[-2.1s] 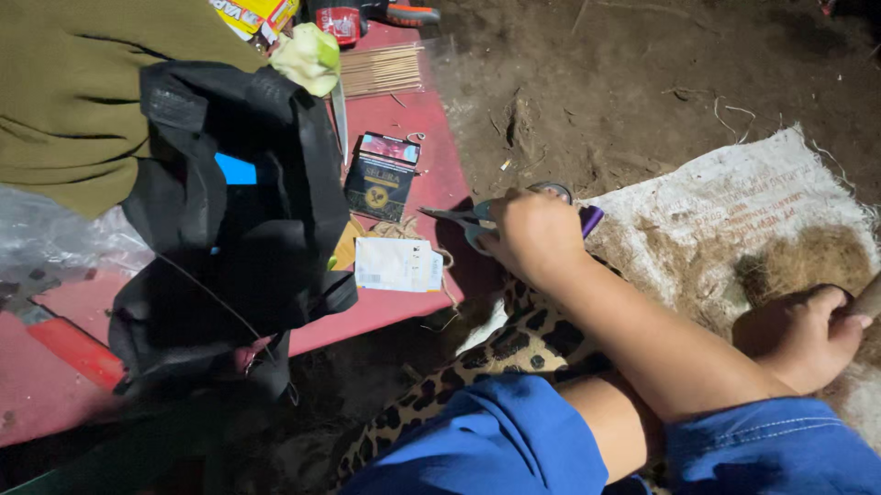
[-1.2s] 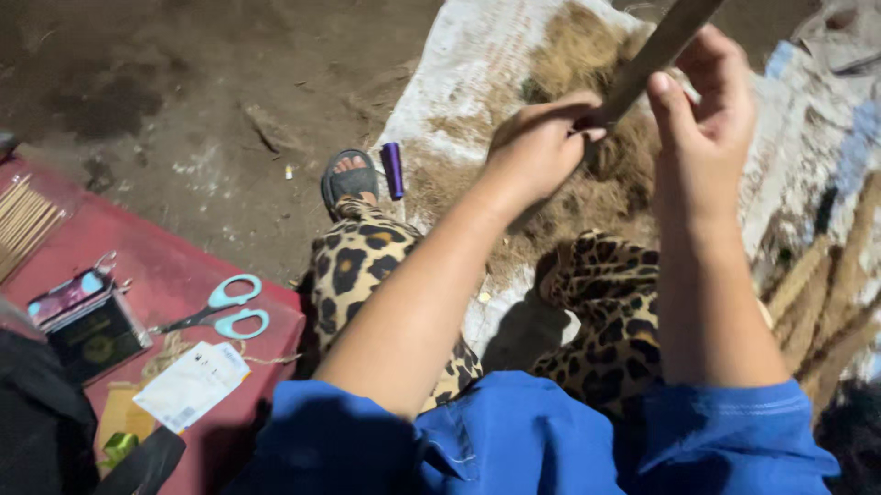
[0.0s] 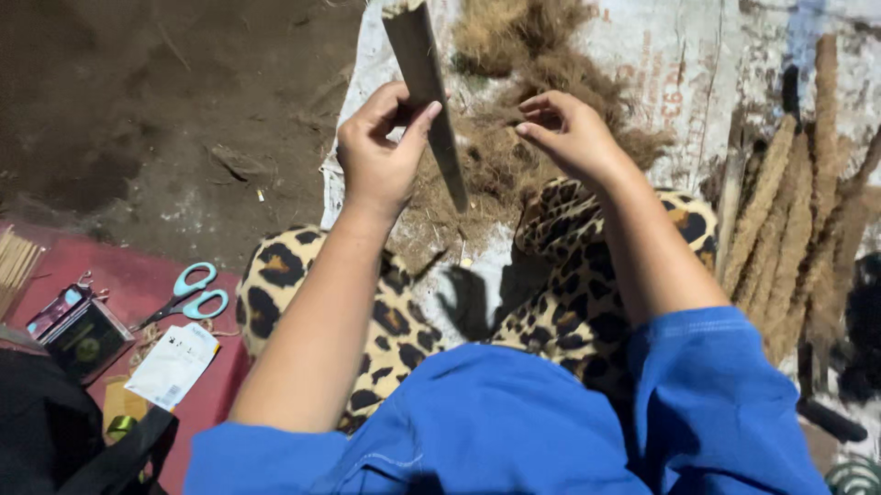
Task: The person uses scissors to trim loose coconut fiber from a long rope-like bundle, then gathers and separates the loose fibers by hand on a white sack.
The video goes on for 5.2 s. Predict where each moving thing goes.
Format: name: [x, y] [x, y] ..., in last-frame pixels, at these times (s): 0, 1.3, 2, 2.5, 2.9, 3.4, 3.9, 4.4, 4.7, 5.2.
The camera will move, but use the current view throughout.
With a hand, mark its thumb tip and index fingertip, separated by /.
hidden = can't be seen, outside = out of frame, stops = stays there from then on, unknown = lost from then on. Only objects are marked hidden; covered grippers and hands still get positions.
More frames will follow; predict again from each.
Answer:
bamboo stick: [432, 103] [361, 59] [408, 59] [465, 81] [464, 96] [459, 107] [468, 133] [458, 119] stops
clump of coconut fiber: hidden [413, 37] [449, 17] outside outside outside outside outside outside outside
left hand: [438, 102]/[435, 94] [367, 70]/[361, 66] [411, 52]/[406, 50] [471, 58]/[470, 60] [471, 63]/[465, 80] [466, 69]/[463, 84] [468, 83]/[470, 90] [459, 72]/[457, 65] [462, 75]/[458, 65] [461, 79]/[457, 80]
right hand: [519, 131]/[524, 110] [428, 202]/[411, 195] [491, 75]/[486, 59] [508, 42]/[502, 13] outside [498, 10]/outside [493, 31]/outside [499, 29]/[499, 6] [496, 33]/[497, 8] [519, 29]/[513, 1]

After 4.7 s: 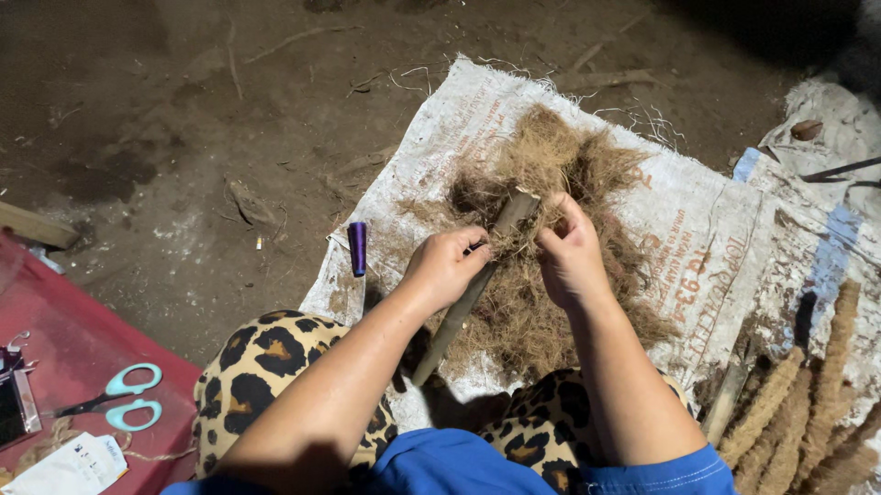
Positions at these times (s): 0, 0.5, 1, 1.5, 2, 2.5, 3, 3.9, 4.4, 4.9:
bamboo stick: [472, 286] [467, 285] [491, 249] [497, 249] [490, 253] [462, 283] [466, 292] [461, 301] [467, 292] [455, 309]
clump of coconut fiber: [509, 199] [509, 197] [507, 204] [497, 210] [491, 213] [502, 209] [504, 213] [508, 205] [506, 209] [516, 212]
left hand: [488, 250]/[488, 233] [485, 254]/[482, 246] [480, 260]/[473, 257] [481, 262]/[474, 265] [473, 259]/[469, 261] [473, 220]/[422, 178] [482, 229]/[471, 204] [473, 232]/[462, 208] [487, 233]/[458, 213] [482, 247]/[486, 214]
right hand: [533, 226]/[543, 200] [557, 225]/[560, 197] [569, 204]/[555, 205] [533, 229]/[538, 208] [531, 221]/[541, 221] [535, 235]/[543, 201] [525, 229]/[538, 203] [536, 210]/[548, 188] [515, 225]/[529, 201] [519, 220]/[538, 199]

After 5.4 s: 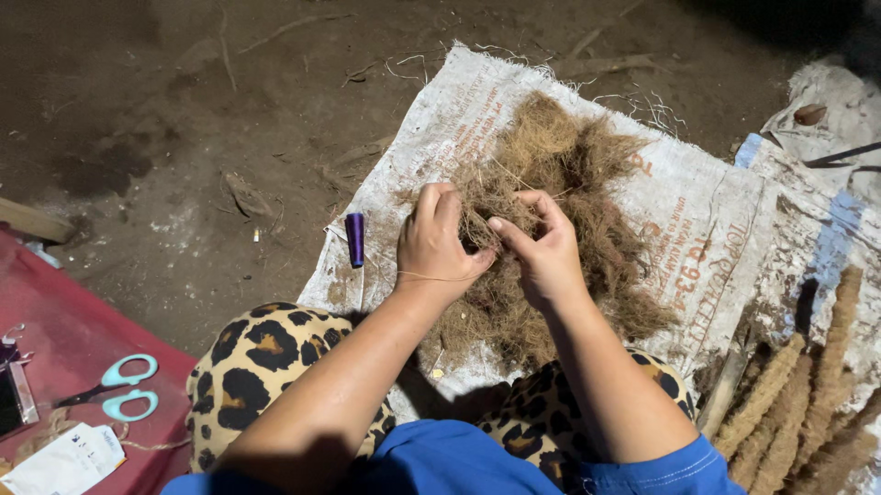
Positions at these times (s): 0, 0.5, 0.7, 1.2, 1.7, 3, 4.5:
bamboo stick: [439, 315] [427, 331] [443, 310] [454, 302] [454, 305] hidden hidden
clump of coconut fiber: [486, 206] [492, 205] [498, 205] [492, 204] [479, 204] [471, 203] [485, 229]
left hand: [491, 253]/[453, 196] [501, 248]/[460, 201] [470, 214]/[453, 191] [491, 228]/[490, 215] [491, 234]/[472, 230] [480, 226]/[495, 201] [480, 256]/[485, 196]
right hand: [496, 225]/[512, 201] [509, 221]/[518, 192] [520, 215]/[532, 185] [507, 222]/[513, 201] [506, 219]/[513, 200] [501, 234]/[502, 228] [484, 253]/[468, 204]

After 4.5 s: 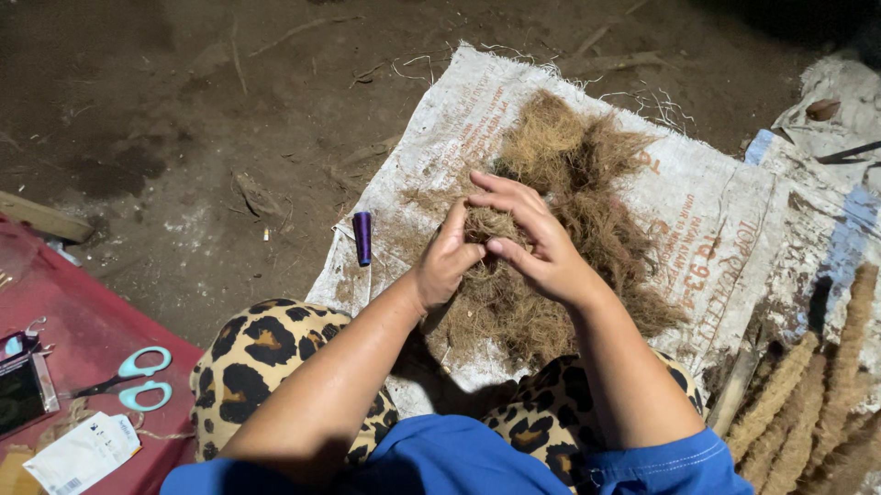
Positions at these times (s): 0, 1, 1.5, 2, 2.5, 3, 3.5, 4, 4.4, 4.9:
bamboo stick: hidden hidden hidden hidden [472, 313] [497, 333] [492, 317] [505, 316] [490, 312] [474, 308]
clump of coconut fiber: [489, 224] [493, 229] [487, 239] [488, 232] [484, 225] [478, 224] [475, 220] [465, 218] [454, 212] [470, 224]
left hand: [484, 251]/[490, 192] [472, 242]/[509, 192] [508, 274]/[512, 205] [499, 261]/[501, 195] [481, 237]/[488, 207] [463, 227]/[485, 220] [454, 213]/[476, 175] [442, 206]/[469, 172] [443, 205]/[461, 170] [467, 224]/[481, 198]
right hand: [487, 247]/[472, 199] [505, 242]/[504, 216] [512, 223]/[513, 228] [500, 236]/[504, 219] [497, 237]/[502, 204] [509, 224]/[502, 201] [485, 244]/[502, 195] [489, 238]/[496, 209] [471, 270]/[475, 235] [481, 253]/[490, 213]

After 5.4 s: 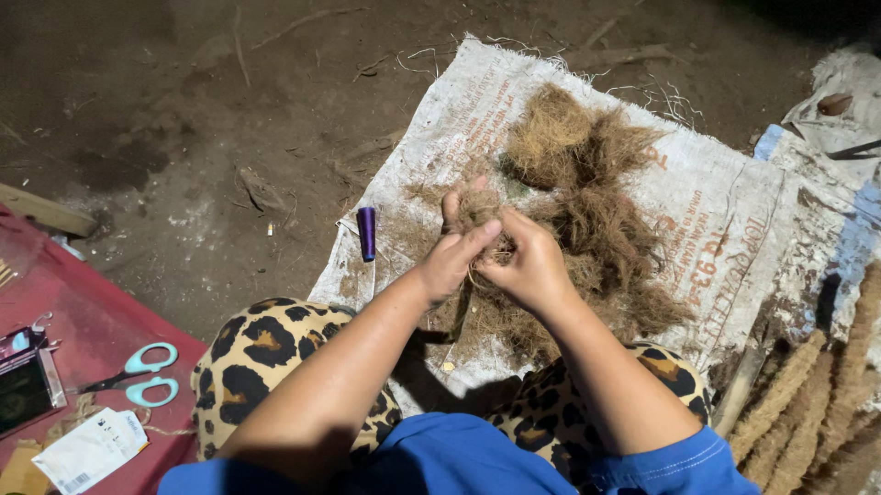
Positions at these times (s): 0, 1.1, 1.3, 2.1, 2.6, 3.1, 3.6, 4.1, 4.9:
bamboo stick: [463, 305] [465, 295] [445, 332] [476, 310] [477, 303] [477, 301] [482, 303] [470, 301] [481, 303]
clump of coconut fiber: [479, 216] [495, 203] [503, 204] [497, 201] [485, 194] [488, 198] [489, 198] [479, 198] [487, 199]
left hand: [493, 223]/[482, 183] [465, 194]/[445, 164] [474, 226]/[476, 182] [509, 229]/[504, 196] [487, 219]/[492, 221] [470, 208]/[490, 204] [462, 203]/[468, 196] [464, 199]/[473, 207] [473, 211]/[487, 197]
right hand: [481, 256]/[482, 218] [525, 236]/[527, 189] [525, 235]/[532, 188] [508, 225]/[508, 198] [498, 231]/[506, 217] [520, 225]/[521, 216] [545, 210]/[555, 189] [489, 235]/[501, 221] [489, 238]/[493, 225]

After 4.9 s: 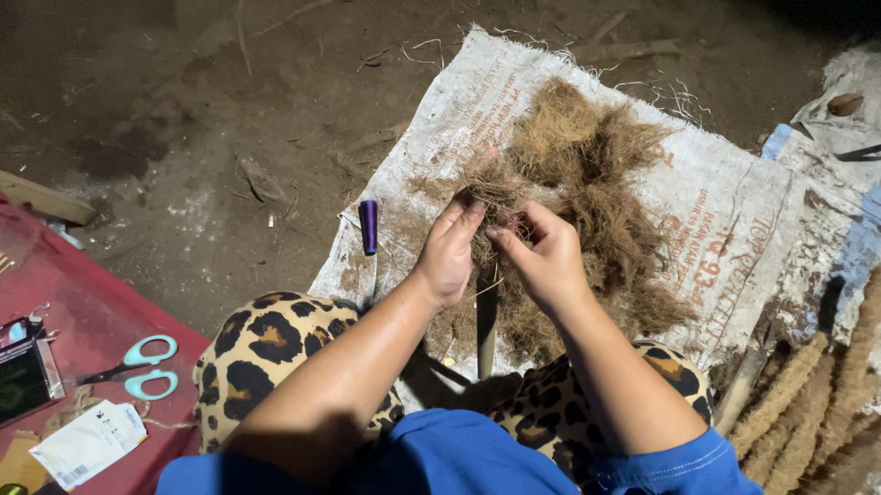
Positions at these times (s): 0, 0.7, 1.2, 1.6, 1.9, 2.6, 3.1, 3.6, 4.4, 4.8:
bamboo stick: [486, 300] [485, 305] [490, 308] [480, 308] [482, 308] [472, 308] [488, 309] stops
clump of coconut fiber: [494, 194] [517, 192] [521, 190] [518, 189] [518, 189] [505, 195] [501, 196] [495, 212] [494, 215] [502, 199]
left hand: [480, 206]/[495, 192] [501, 210]/[486, 198] [481, 197]/[466, 174] [484, 202]/[478, 200] [492, 209]/[484, 209] [508, 220]/[481, 199] [508, 220]/[488, 203] [498, 211]/[508, 180] [512, 233]/[510, 185] [512, 219]/[516, 186]
right hand: [496, 235]/[500, 221] [522, 220]/[527, 201] [523, 218]/[521, 199] [523, 218]/[525, 201] [523, 215]/[524, 197] [515, 225]/[514, 212] [506, 235]/[505, 221] [495, 250]/[493, 236] [509, 249]/[499, 232] [516, 232]/[510, 218]

